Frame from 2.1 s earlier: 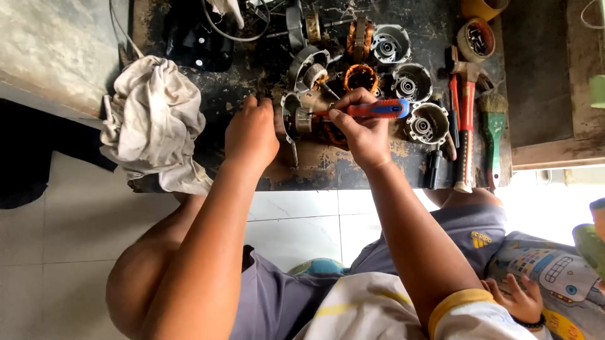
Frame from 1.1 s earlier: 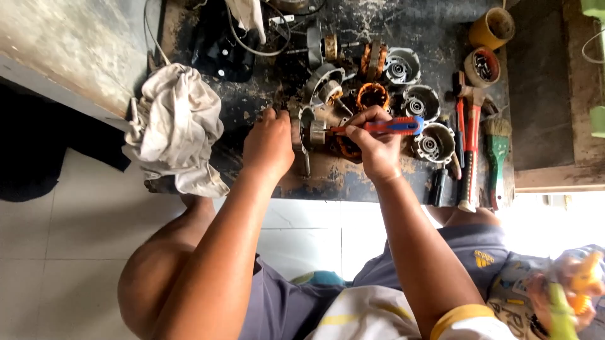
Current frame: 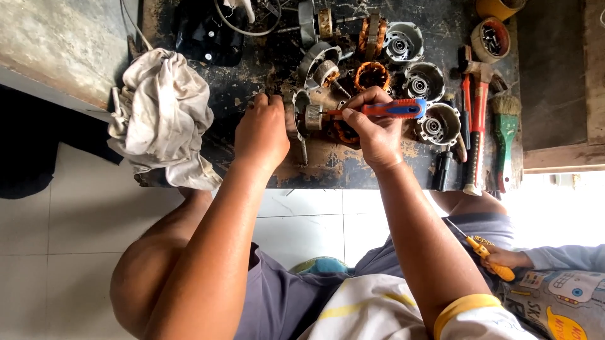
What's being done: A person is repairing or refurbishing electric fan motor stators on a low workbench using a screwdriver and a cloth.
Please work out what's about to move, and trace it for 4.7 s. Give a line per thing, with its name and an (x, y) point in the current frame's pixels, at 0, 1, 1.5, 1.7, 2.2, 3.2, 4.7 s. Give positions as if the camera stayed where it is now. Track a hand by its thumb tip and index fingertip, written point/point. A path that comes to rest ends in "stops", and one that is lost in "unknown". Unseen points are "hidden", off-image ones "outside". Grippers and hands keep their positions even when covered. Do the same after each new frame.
red and blue screwdriver (handle): (389, 110) (327, 172) (304, 122) (296, 119) (298, 127) (299, 128) (309, 137)
red insulated screwdriver shaft: (333, 113) (309, 206) (275, 189) (263, 187) hidden hidden hidden
left hand: (270, 130)/(274, 109) (279, 126)/(284, 86) (323, 136)/(300, 136) (315, 125)/(290, 137) (312, 129)/(295, 131) (309, 131)/(289, 133) (318, 149)/(300, 147)
right hand: (345, 114)/(353, 109) (312, 206)/(312, 197) (283, 185)/(279, 183) (290, 240)/(288, 240) (290, 232)/(290, 231) (301, 273)/(302, 269) (413, 258)/(416, 231)

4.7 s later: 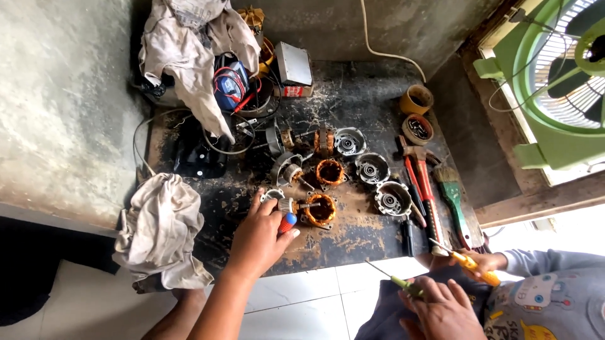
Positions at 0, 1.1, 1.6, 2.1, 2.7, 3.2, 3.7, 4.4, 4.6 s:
red and blue screwdriver (handle): (286, 223) (293, 218) (296, 218) (315, 234) (301, 212) stops
red insulated screwdriver shaft: hidden hidden hidden (302, 271) (296, 262) (294, 257) (291, 259) (288, 259) (286, 259)
lime green screwdriver: (405, 285) hidden hidden hidden hidden hidden outside (444, 204) (436, 202)
left hand: (296, 232)/(280, 233) (303, 224)/(285, 225) (310, 221)/(290, 221) (313, 221)/(295, 211) (307, 218)/(297, 222) (306, 218)/(292, 222) (304, 221)/(290, 216) stops
right hand: (406, 322)/(403, 293) (351, 278)/(350, 262) (274, 250)/(279, 254) (298, 259)/(302, 261) unknown

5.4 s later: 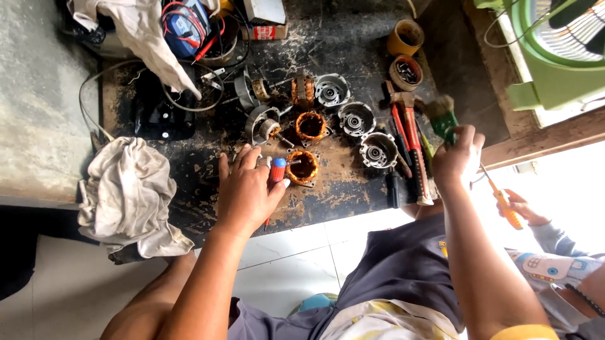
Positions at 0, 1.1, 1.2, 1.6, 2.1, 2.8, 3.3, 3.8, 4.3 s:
red and blue screwdriver (handle): (277, 171) (278, 168) (278, 168) (278, 169) (287, 168) (340, 186) (341, 180) (342, 160) (335, 152)
red insulated screwdriver shaft: (267, 223) hidden hidden (268, 219) (286, 213) (310, 206) (312, 197) (321, 188) (331, 181)
green-handled paintbrush: (446, 126) (381, 97) stops
left hand: (283, 184)/(268, 179) (283, 183)/(268, 174) (283, 183)/(268, 176) (284, 182)/(270, 179) (299, 175)/(282, 179) (281, 182)/(263, 146) (268, 185)/(256, 144) (271, 186)/(270, 154) (267, 186)/(273, 163)
right hand: (443, 147)/(454, 134) (355, 172)/(354, 163) (357, 182)/(356, 172) (361, 186)/(362, 177) (286, 206)/(291, 194) (317, 201)/(314, 197) (320, 196)/(318, 191) (317, 188)/(326, 166) (320, 184)/(324, 170)

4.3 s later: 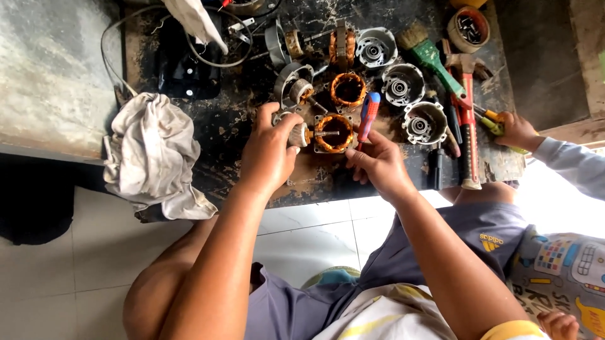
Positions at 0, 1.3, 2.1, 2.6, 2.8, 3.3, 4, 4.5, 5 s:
red and blue screwdriver (handle): (368, 115) (401, 134) (373, 142) (376, 139) (376, 139) (375, 140) (380, 122) stops
red insulated screwdriver shaft: (359, 148) (347, 146) (316, 131) (318, 132) (316, 132) (316, 133) (320, 129) stops
left hand: (291, 149)/(298, 124) (301, 140)/(300, 119) (292, 139)/(292, 113) (293, 139)/(293, 111) (293, 139)/(292, 111) (294, 140)/(292, 112) stops
right hand: (348, 150)/(353, 136) (351, 139)/(354, 141) (328, 134)/(338, 132) (329, 135)/(339, 133) (328, 136)/(338, 133) (329, 134)/(337, 133) (334, 124)/(344, 128) stops

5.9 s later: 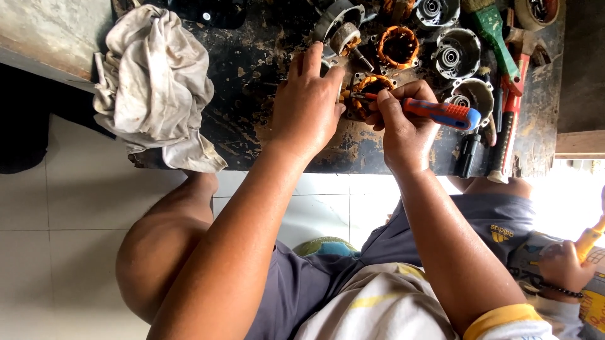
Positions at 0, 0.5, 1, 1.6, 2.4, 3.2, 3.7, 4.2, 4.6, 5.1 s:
red and blue screwdriver (handle): (440, 112) (440, 117) (442, 116) (441, 115) (432, 123) (446, 145) (377, 91) (367, 68) (359, 75) outside
red insulated screwdriver shaft: (368, 95) (367, 97) (368, 97) (367, 96) (365, 99) (370, 135) (363, 153) (369, 129) (368, 123) (326, 149)
left hand: (334, 101)/(335, 76) (331, 104)/(336, 67) (323, 93)/(338, 66) (325, 98)/(338, 63) (321, 96)/(335, 67) (330, 105)/(337, 71) (379, 79)/(385, 82) (375, 72)/(374, 71) (363, 71)/(368, 63) outside
right hand: (386, 96)/(397, 99) (386, 99)/(396, 101) (386, 98)/(396, 101) (385, 97)/(395, 101) (378, 106)/(391, 106) (378, 139)/(390, 138) (349, 144)/(366, 150) (356, 146)/(361, 140) (365, 122)/(367, 130) (328, 166)/(329, 166)

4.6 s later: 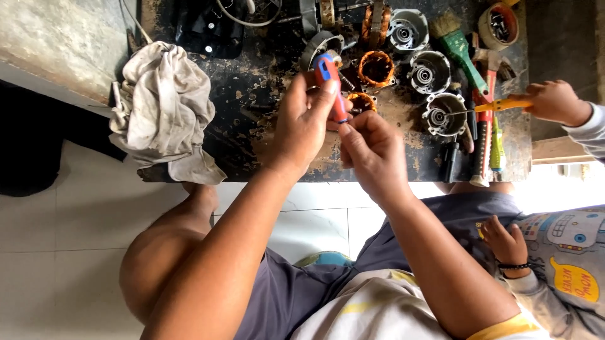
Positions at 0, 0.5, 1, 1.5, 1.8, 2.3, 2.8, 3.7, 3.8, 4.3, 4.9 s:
red and blue screwdriver (handle): (331, 88) (227, 34) (266, 65) (210, 101) (199, 108) (162, 90) (253, 82) (258, 80) stops
red insulated screwdriver shaft: (345, 129) (309, 155) (298, 154) (291, 161) (296, 158) (304, 157) (298, 107) hidden hidden hidden hidden
off-white cloth rag: (163, 110) (163, 110) (163, 110) (165, 88) (165, 87) (179, 97) (213, 110) (210, 112) (210, 111) (207, 112) (206, 116)
left hand: (332, 84)/(339, 78) (214, 35)/(227, 32) (257, 62)/(266, 51) (211, 111)/(200, 103) (197, 122)/(187, 114) (173, 104)/(157, 97) (286, 82)/(276, 92) (288, 101)/(274, 71) (288, 101)/(274, 71) (298, 94)/(283, 71) (299, 90)/(286, 68)
right hand: (342, 129)/(345, 136) (312, 170)/(313, 170) (304, 171)/(306, 173) (295, 173)/(296, 176) (299, 171)/(300, 174) (305, 169)/(307, 171) (301, 119)/(300, 125) (299, 123)/(299, 124) (301, 121)/(306, 119) (300, 121)/(301, 121) (299, 121)/(296, 133)

